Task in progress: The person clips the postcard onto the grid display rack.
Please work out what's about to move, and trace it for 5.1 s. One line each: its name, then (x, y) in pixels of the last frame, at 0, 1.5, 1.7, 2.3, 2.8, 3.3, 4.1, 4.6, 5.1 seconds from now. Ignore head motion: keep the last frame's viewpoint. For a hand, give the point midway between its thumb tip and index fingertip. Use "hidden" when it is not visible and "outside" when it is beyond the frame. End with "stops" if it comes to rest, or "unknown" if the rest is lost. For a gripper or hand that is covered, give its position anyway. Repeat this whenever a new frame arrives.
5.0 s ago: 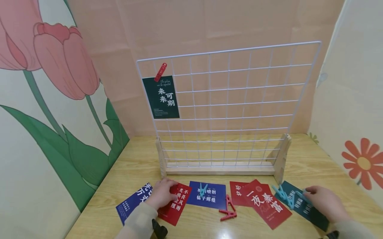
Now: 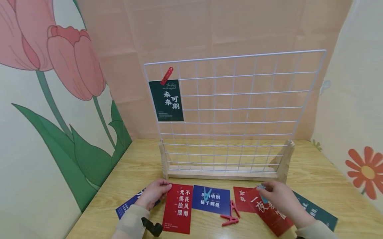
red postcard with two columns of white characters (不畏风雨 无惧险阻): (178, 208) (185, 201) (186, 199) (192, 187) (193, 173) (196, 157) (201, 130) (204, 115) (204, 106)
light blue clothespin: (263, 194) (245, 189) (244, 187) (240, 178) (238, 166) (235, 149) (232, 120) (230, 104) (225, 90)
left hand: (178, 185) (183, 177) (184, 176) (188, 167) (189, 155) (191, 139) (194, 112) (197, 97) (197, 87)
right hand: (265, 188) (251, 184) (250, 182) (247, 173) (245, 162) (241, 146) (239, 117) (237, 100) (233, 86)

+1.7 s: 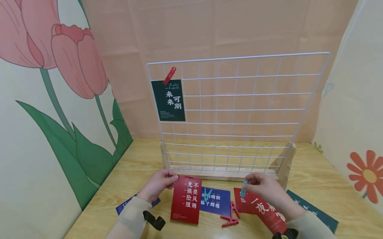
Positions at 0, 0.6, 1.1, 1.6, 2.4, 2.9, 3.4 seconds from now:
red postcard with two columns of white characters (不畏风雨 无惧险阻): (186, 199) (192, 187) (194, 173) (197, 157) (203, 130) (206, 115) (206, 106)
light blue clothespin: (244, 189) (241, 179) (239, 167) (236, 150) (234, 121) (232, 105) (227, 91)
left hand: (184, 176) (188, 167) (190, 155) (192, 140) (196, 112) (199, 98) (200, 88)
right hand: (250, 183) (248, 175) (246, 163) (243, 147) (241, 118) (239, 101) (235, 87)

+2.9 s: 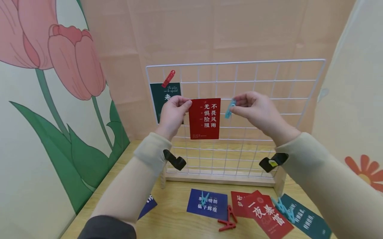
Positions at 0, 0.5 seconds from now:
red postcard with two columns of white characters (不畏风雨 无惧险阻): (205, 119) (205, 110)
light blue clothespin: (230, 109) (226, 95)
left hand: (197, 101) (198, 91)
right hand: (238, 105) (234, 91)

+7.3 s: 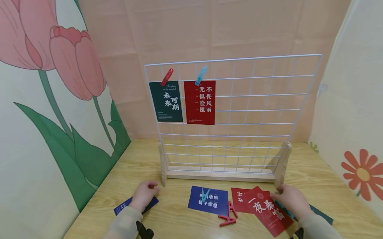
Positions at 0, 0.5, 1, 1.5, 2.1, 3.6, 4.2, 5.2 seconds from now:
dark blue postcard with large white characters (光芒万丈): (133, 205) (141, 204) (142, 204) (142, 205) (138, 207) (183, 186) (197, 175) (217, 157)
light blue clothespin: hidden hidden hidden hidden hidden (269, 178) (266, 163) (263, 139)
left hand: (165, 187) (152, 189) (152, 192) (152, 190) (147, 188) (176, 170) (190, 159) (211, 137)
right hand: (281, 194) (281, 195) (281, 195) (281, 196) (281, 194) (277, 171) (276, 158) (273, 135)

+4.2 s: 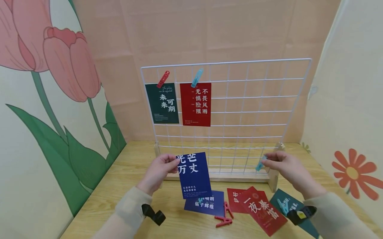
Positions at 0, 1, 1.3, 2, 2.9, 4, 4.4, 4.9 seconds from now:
dark blue postcard with large white characters (光芒万丈): (194, 175) (214, 157) (217, 150) (220, 141) (224, 131) (230, 108) stops
light blue clothespin: (261, 163) (257, 140) (256, 134) (255, 124) (252, 110) (249, 81) (245, 74) (238, 73)
left hand: (186, 161) (207, 138) (210, 132) (214, 124) (218, 113) (225, 91) stops
right hand: (270, 158) (267, 135) (265, 130) (264, 119) (262, 105) (261, 76) (257, 69) (250, 66)

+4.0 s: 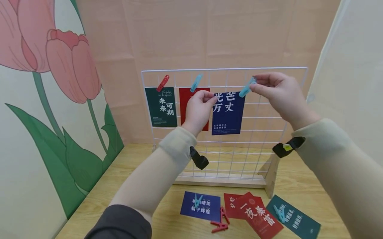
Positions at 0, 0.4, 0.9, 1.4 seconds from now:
light blue clothespin: (247, 88) (243, 80) (236, 79) (234, 81)
right hand: (259, 83) (255, 76) (248, 73) (246, 74)

